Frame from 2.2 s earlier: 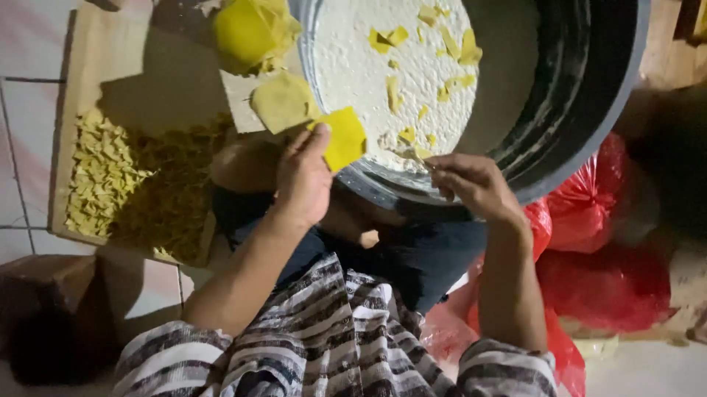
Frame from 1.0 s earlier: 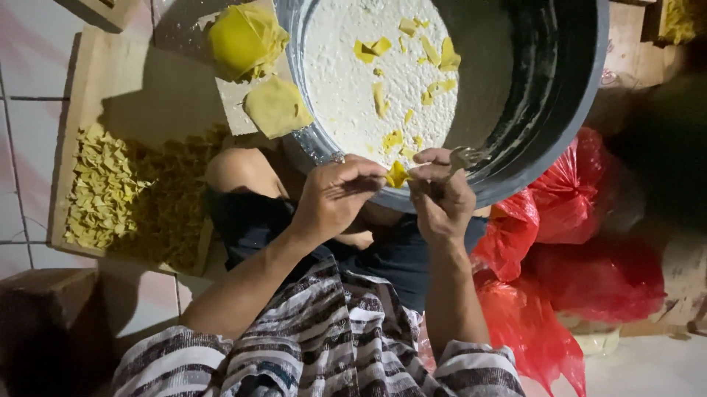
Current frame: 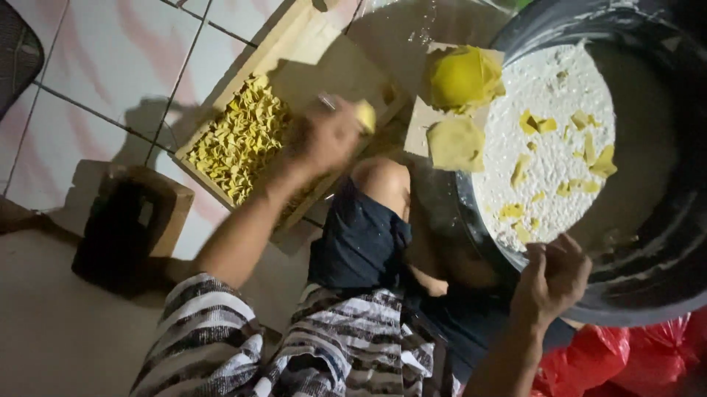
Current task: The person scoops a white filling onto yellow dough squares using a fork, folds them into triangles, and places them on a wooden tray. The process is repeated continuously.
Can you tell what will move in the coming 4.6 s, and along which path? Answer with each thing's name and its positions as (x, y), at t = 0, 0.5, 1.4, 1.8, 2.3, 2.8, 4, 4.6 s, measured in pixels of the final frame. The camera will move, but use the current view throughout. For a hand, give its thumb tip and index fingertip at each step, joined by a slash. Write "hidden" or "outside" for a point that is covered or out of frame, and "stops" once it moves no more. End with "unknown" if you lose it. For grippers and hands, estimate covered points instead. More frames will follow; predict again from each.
metal fork: (602, 245) (586, 232) (582, 227) (584, 228) (587, 230) (590, 180) (562, 235) (629, 239)
yellow dough square: (363, 116) (271, 65) (283, 78) (283, 78) (283, 78) hidden hidden hidden
pale yellow dough square: hidden hidden hidden hidden (483, 74) (473, 67) (529, 181) (564, 219)
left hand: (360, 117)/(346, 126) (263, 62)/(262, 65) (464, 99)/(459, 88) (465, 100)/(461, 93) (464, 78)/(456, 88) (449, 39)/(466, 40) (526, 157)/(528, 163) (552, 185)/(556, 199)
right hand: (536, 244)/(559, 240) (543, 246)/(556, 240) (556, 249)/(561, 236) (554, 250)/(560, 236) (554, 251)/(557, 241) (571, 215)/(568, 200) (573, 259)/(565, 242) (560, 251)/(590, 234)

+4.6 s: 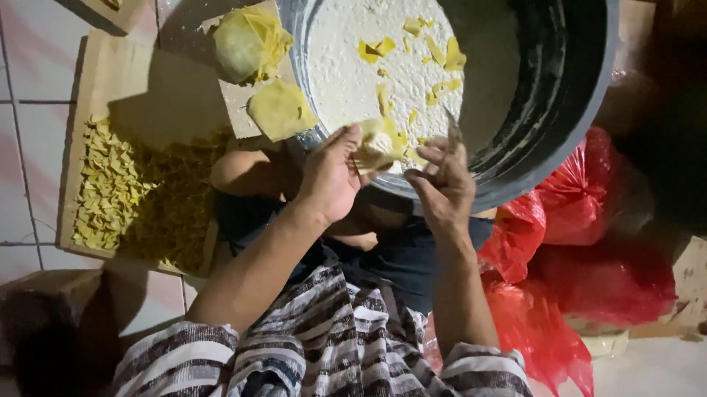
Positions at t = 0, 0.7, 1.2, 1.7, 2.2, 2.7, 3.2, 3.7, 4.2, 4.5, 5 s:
metal fork: (453, 132) (466, 158) (395, 135) (402, 128) (402, 135) (400, 129) (399, 128) (400, 126) (370, 102) (303, 65) (297, 70)
pale yellow dough square: (377, 144) (394, 178) (332, 184) (93, 99) (97, 104) (89, 107) stops
yellow dough square: hidden hidden hidden hidden hidden hidden hidden (259, 36) (254, 88) (261, 105) (259, 103)
left hand: (353, 119)/(368, 129) (396, 176)/(382, 188) (336, 189)/(347, 186) (99, 98)/(96, 99) (61, 134)/(70, 141) (252, 68)/(237, 47) (270, 70)/(256, 58) (254, 51)/(250, 60) (213, 71)/(220, 74) (234, 91)/(227, 94) (270, 123)/(271, 114)
right hand: (408, 171)/(423, 143) (403, 176)/(417, 159) (352, 187)/(375, 145) (392, 163)/(393, 151) (389, 169)/(389, 154) (391, 169)/(402, 150) (388, 168)/(401, 149) (389, 170)/(399, 155) (342, 135)/(338, 126) (275, 109)/(282, 111) (272, 118)/(276, 126)

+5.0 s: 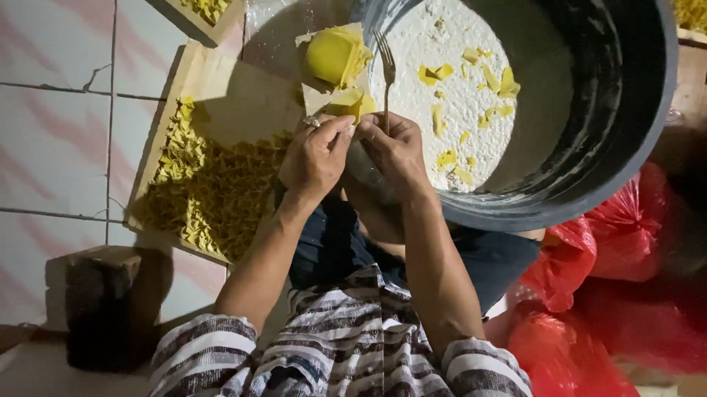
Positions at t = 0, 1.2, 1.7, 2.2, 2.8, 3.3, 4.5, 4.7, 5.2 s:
metal fork: (388, 82) (392, 89) (409, 81) (406, 83) (392, 58) (375, 56) (462, 176) (462, 177) (469, 162)
yellow dough square: (347, 108) (355, 117) (358, 114) (356, 112) (341, 103) (313, 95) (435, 95) (423, 114) (415, 121)
yellow dough square: hidden hidden hidden hidden (355, 106) (349, 99) (339, 56) stops
left hand: (352, 128)/(354, 119) (349, 130)/(354, 132) (344, 123)/(347, 131) (355, 123)/(357, 127) (330, 100)/(332, 108) (292, 80)/(300, 86) (405, 116)/(405, 118) (388, 119)/(389, 117) (386, 116)/(396, 115)
right hand: (358, 122)/(359, 129) (361, 136)/(361, 136) (371, 129)/(376, 132) (380, 117)/(378, 124) (367, 96)/(363, 102) (361, 88)/(364, 97) (483, 184)/(487, 182) (485, 185)/(486, 185) (492, 188)/(481, 172)

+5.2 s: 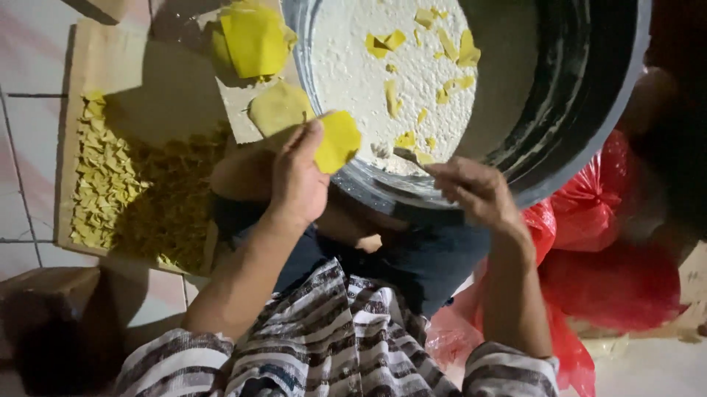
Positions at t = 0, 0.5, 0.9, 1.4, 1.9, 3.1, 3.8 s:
metal fork: (418, 161) (480, 163) (505, 173) (485, 184) (416, 188) (439, 142) (444, 143)
yellow dough square: (336, 141) (363, 159) (398, 199) (386, 217) (249, 186) hidden (92, 83)
left hand: (314, 120)/(328, 114) (340, 130)/(362, 131) (394, 236)/(387, 185) (382, 214)/(378, 207) (256, 184)/(258, 178) (85, 62)/(68, 47) (284, 113)/(284, 117)
right hand: (443, 189)/(431, 171) (424, 194)/(439, 165) (423, 201)/(439, 176) (396, 213)/(427, 185) (385, 186)/(409, 151) (412, 174)/(421, 157) (423, 178)/(440, 157)

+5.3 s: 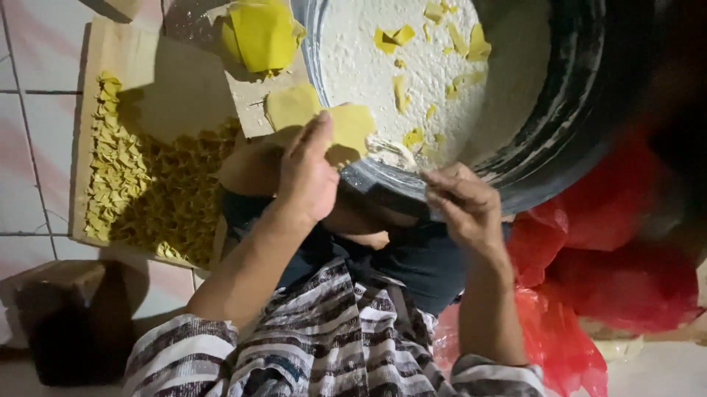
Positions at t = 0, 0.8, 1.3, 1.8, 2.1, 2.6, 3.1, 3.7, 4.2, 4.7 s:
metal fork: (405, 160) (493, 200) (489, 203) (407, 156) (458, 150) (439, 144) (436, 151) (359, 92) (313, 72) (328, 66)
pale yellow dough square: (347, 132) (395, 200) (399, 209) (327, 199) (147, 106) (99, 97) hidden hidden hidden hidden
pale yellow dough square: (292, 107) (292, 107) (292, 107) (292, 107) (292, 107) (292, 107) (305, 106) (295, 110) (287, 101) (228, 81)
left hand: (315, 109)/(333, 111) (391, 250)/(400, 192) (386, 268)/(393, 201) (328, 212)/(322, 198) (141, 111)/(141, 109) (119, 115)/(106, 101) (315, 132)/(302, 129) (281, 110)/(281, 113) (276, 110)/(278, 111) (194, 81)/(201, 83)
right hand: (425, 199)/(426, 176) (424, 214)/(437, 204) (408, 210)/(436, 182) (358, 194)/(380, 159) (420, 175)/(429, 159) (410, 174)/(420, 162) (411, 173)/(423, 155) (349, 137)/(342, 121) (286, 119)/(301, 98) (304, 113)/(317, 96)

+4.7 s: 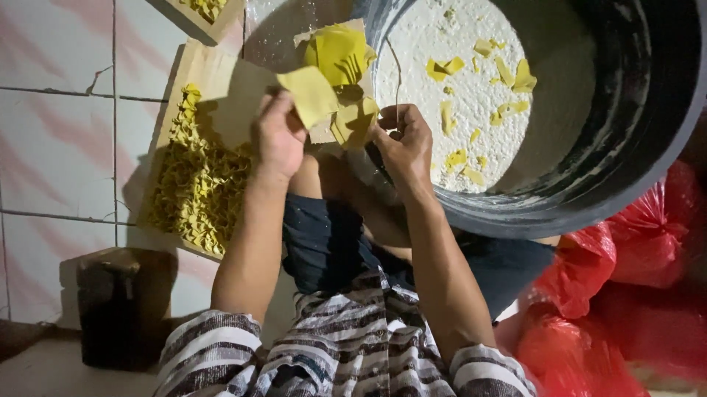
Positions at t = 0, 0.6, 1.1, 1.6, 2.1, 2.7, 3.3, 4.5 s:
metal fork: (398, 86) (460, 175) (457, 184) (444, 168) (541, 189) (561, 198) (447, 160) (479, 147)
pale yellow dough square: (308, 95) (364, 146) (365, 147) (429, 145) (446, 192) (452, 212) (343, 208) (168, 97)
left hand: (285, 92)/(288, 94) (351, 128)/(358, 134) (337, 140)/(342, 141) (403, 123)/(421, 133) (436, 171)/(449, 180) (428, 213)/(433, 205) (358, 203)/(358, 198) (301, 85)/(300, 77)
right hand: (371, 125)/(384, 112) (489, 183)/(484, 185) (477, 191)/(466, 188) (454, 205)/(461, 184) (464, 196)/(472, 186) (462, 215)/(492, 185) (403, 193)/(425, 162) (461, 188)/(471, 174)

